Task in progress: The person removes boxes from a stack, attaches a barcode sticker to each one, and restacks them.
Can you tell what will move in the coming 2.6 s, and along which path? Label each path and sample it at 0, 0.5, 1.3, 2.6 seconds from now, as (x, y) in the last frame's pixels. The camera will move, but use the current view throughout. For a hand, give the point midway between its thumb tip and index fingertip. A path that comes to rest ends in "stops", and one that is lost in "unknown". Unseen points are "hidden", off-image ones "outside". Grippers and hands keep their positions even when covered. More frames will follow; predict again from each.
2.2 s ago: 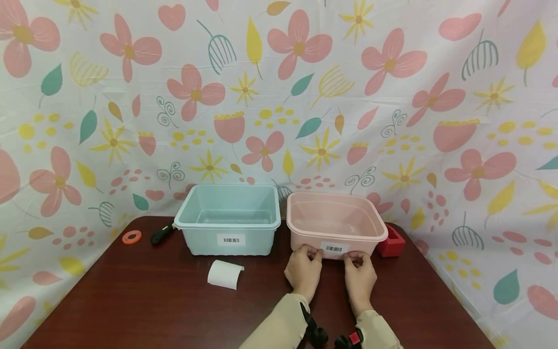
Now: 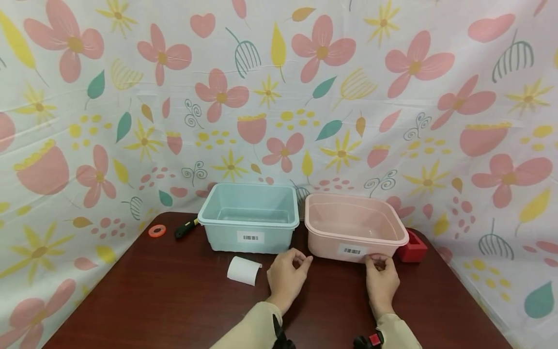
left hand: (318, 259) (260, 217) (215, 211) (218, 212)
right hand: (380, 256) (397, 253) (421, 243) (408, 237)

